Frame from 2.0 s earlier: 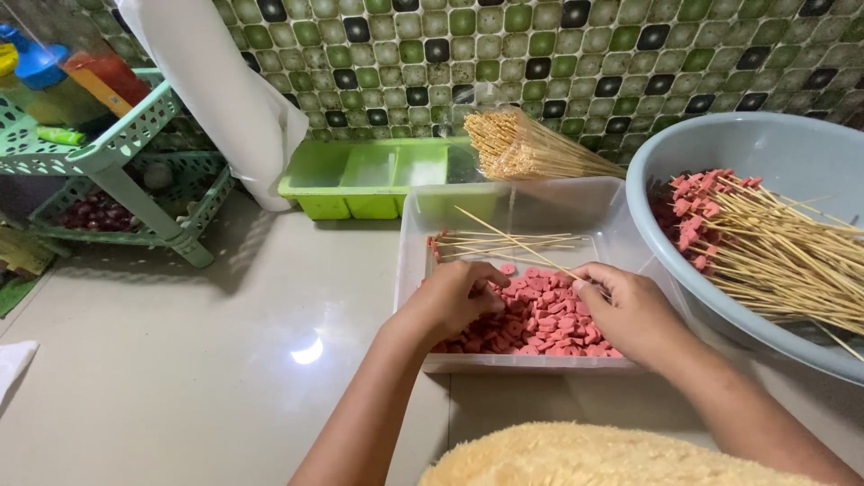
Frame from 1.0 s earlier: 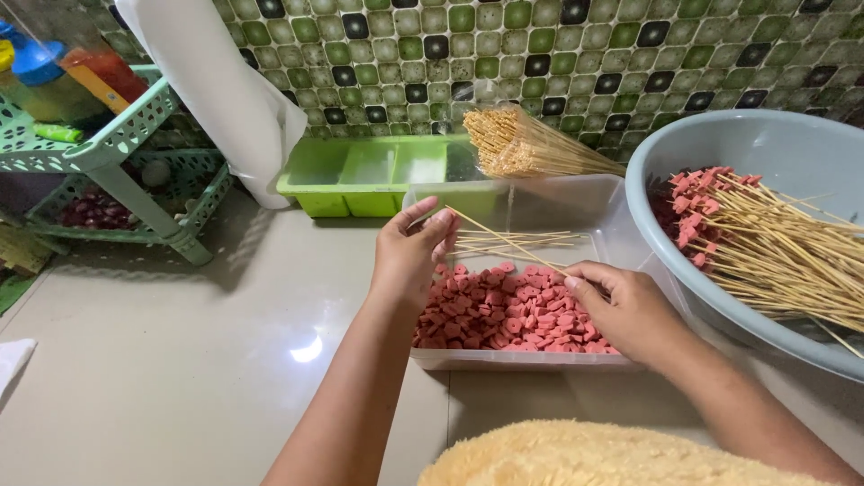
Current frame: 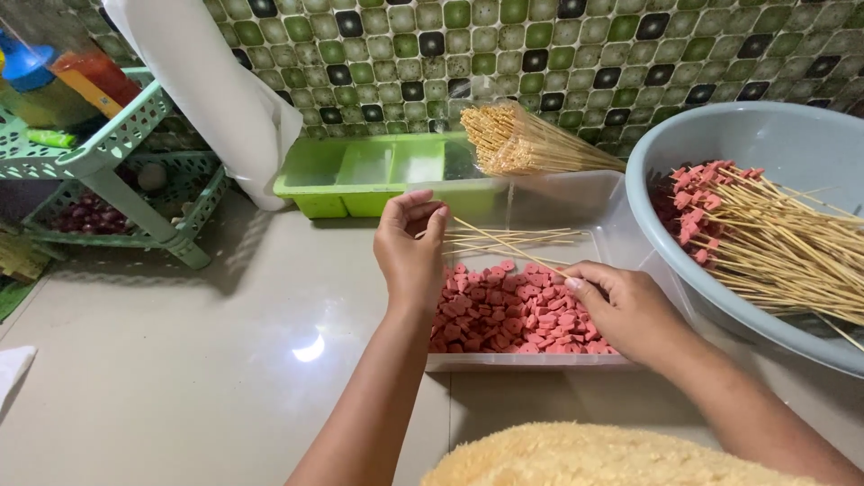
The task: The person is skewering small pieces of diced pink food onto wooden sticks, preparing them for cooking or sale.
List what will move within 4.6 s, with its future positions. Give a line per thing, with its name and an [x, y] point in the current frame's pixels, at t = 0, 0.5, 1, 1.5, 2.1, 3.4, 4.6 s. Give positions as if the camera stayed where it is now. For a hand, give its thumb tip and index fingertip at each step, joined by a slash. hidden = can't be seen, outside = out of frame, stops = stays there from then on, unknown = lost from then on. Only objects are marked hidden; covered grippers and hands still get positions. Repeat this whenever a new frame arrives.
thin wooden skewer: hidden hidden hidden hidden hidden [469, 162] [597, 213]
left hand: [442, 211]/[429, 196] [457, 222]/[452, 200] [431, 236]/[430, 232] [477, 198]/[477, 192] [476, 170]/[486, 169] [424, 120]/[423, 125] [584, 338]/[601, 343]
right hand: [579, 283]/[556, 288] [580, 280]/[558, 285] [587, 267]/[581, 234] [579, 280]/[573, 255] [576, 281]/[567, 268] [576, 271]/[560, 259] [589, 261]/[573, 250]

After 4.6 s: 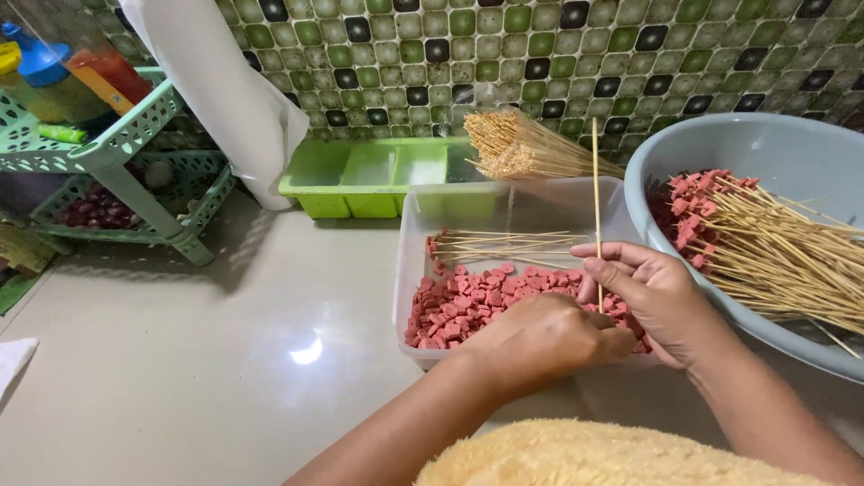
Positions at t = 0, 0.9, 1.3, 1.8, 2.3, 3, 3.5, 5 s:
thin wooden skewer: [597, 216] [542, 235] [529, 238] [523, 256] [525, 270] [526, 269] [523, 266] [512, 238]
left hand: [583, 338]/[599, 343] [533, 319]/[534, 309] [518, 303]/[537, 290] [485, 264]/[489, 244] [462, 244]/[454, 227] [464, 243]/[448, 221] [472, 251]/[469, 224] [445, 239]/[447, 242]
right hand: [588, 263]/[573, 253] [583, 279]/[563, 264] [582, 282]/[559, 274] [568, 281]/[559, 285] [568, 288]/[563, 291] [574, 287]/[567, 291] [583, 289]/[568, 294] [580, 283]/[588, 240]

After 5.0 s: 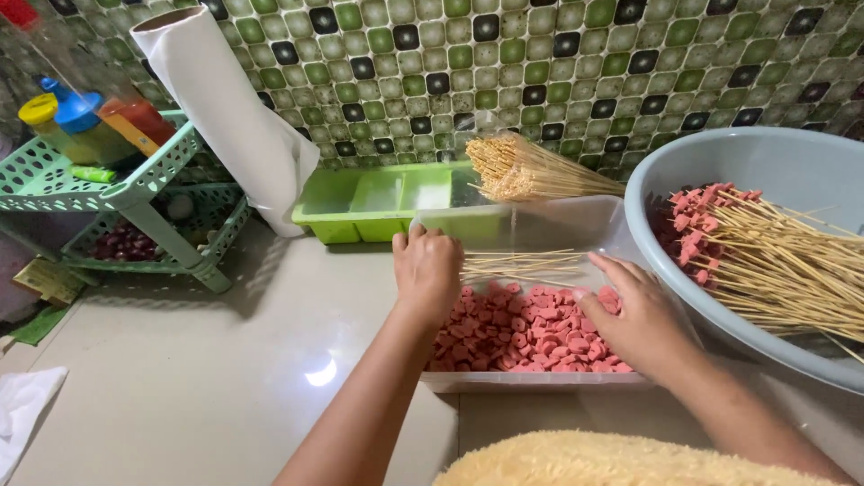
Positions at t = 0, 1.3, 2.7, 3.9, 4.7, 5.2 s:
thin wooden skewer: hidden hidden [565, 248] [519, 275] [508, 264] [502, 270]
small pink food piece: hidden hidden hidden hidden [456, 249] [443, 237]
left hand: [451, 260]/[454, 263] [476, 217]/[487, 203] [599, 341]/[607, 347] [522, 326]/[516, 319] [458, 247]/[460, 255] [441, 243]/[447, 244]
right hand: [583, 302]/[590, 259] [582, 315]/[569, 297] [586, 298]/[576, 268] [588, 305]/[559, 292] [589, 303]/[554, 283] [586, 302]/[554, 283]

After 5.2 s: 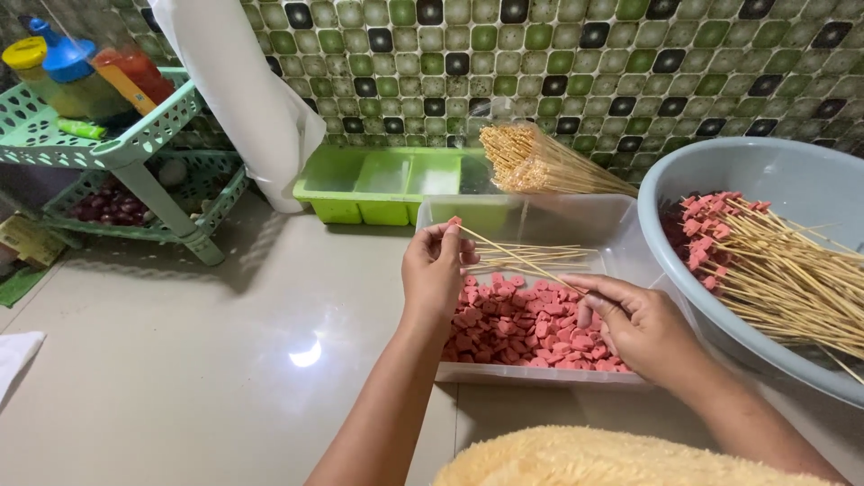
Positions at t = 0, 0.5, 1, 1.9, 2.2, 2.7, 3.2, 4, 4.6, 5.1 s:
thin wooden skewer: [521, 259] [523, 259] [525, 256] [520, 227] [522, 245] hidden hidden hidden hidden hidden
left hand: [453, 228]/[458, 229] [455, 232]/[460, 229] [469, 238]/[461, 215] [452, 228]/[456, 229] [461, 231]/[461, 234] [509, 195]/[514, 166] [503, 193]/[502, 183] [515, 190]/[515, 188] [510, 186]/[505, 187] [515, 183]/[504, 185]
right hand: [597, 297]/[565, 277] [598, 297]/[566, 278] [598, 297]/[566, 277] [598, 287]/[594, 248] [588, 291]/[580, 259] [586, 299]/[574, 277] [586, 297]/[572, 279] [585, 297]/[570, 283] stops

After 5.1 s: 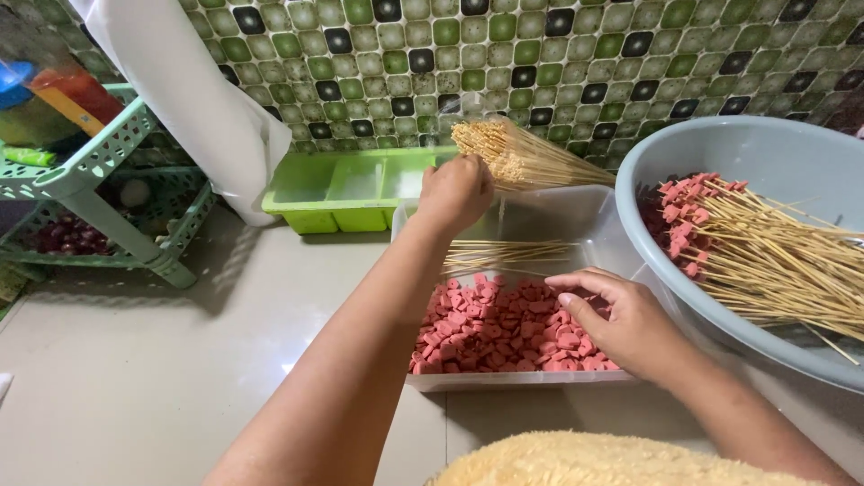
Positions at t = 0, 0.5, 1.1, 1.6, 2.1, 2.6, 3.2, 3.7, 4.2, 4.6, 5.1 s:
thin wooden skewer: hidden hidden [477, 171] [512, 197] [559, 232] [530, 235] [528, 235] [529, 237] [529, 239] [507, 260] [506, 261]
left hand: [489, 181]/[479, 183] [495, 156]/[482, 169] [468, 171]/[468, 172] [556, 171]/[532, 194] [591, 352]/[566, 319] [502, 317]/[491, 311] [501, 333]/[496, 320] [482, 328]/[500, 297] [495, 311]/[504, 290] [461, 244]/[449, 225] [454, 241]/[440, 221]
right hand: [569, 297]/[546, 284] [567, 298]/[547, 286] [569, 296]/[547, 284] [581, 273]/[551, 275] [582, 287]/[570, 253] [591, 286]/[567, 267] [582, 282]/[567, 276] [581, 281]/[566, 279] [581, 282]/[565, 279] [569, 294]/[559, 294] [578, 296]/[562, 294]

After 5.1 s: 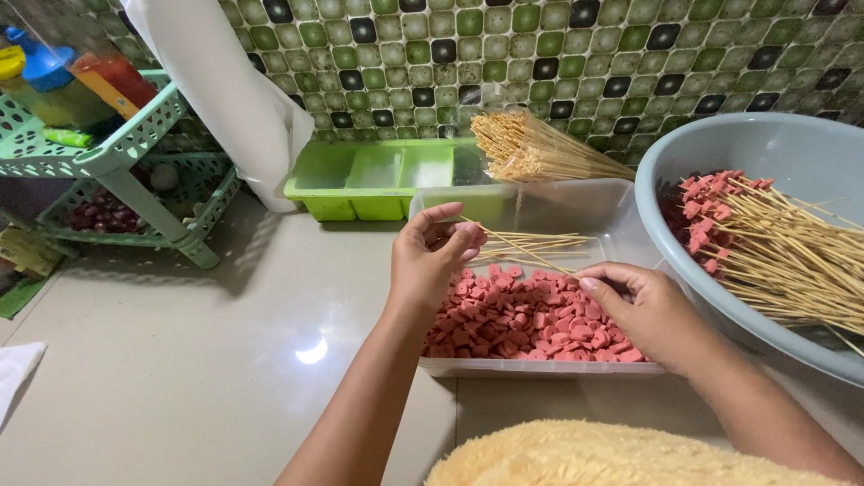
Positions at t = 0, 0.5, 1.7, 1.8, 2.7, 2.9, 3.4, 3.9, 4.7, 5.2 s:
left hand: [472, 227]/[458, 208] [464, 223]/[440, 201] [466, 228]/[457, 203] [467, 231]/[459, 205] [477, 245]/[476, 222] [476, 245]/[479, 220] [491, 249]/[492, 257] [461, 252]/[458, 260] [490, 189]/[482, 137] [488, 164]/[484, 170]
right hand: [594, 286]/[577, 284] [592, 286]/[574, 286] [593, 285]/[575, 286] [594, 286]/[576, 285] [593, 287]/[581, 287] [592, 286]/[584, 288] [587, 289]/[580, 294] [604, 275]/[597, 241] [601, 276]/[585, 261] [598, 276]/[584, 255]

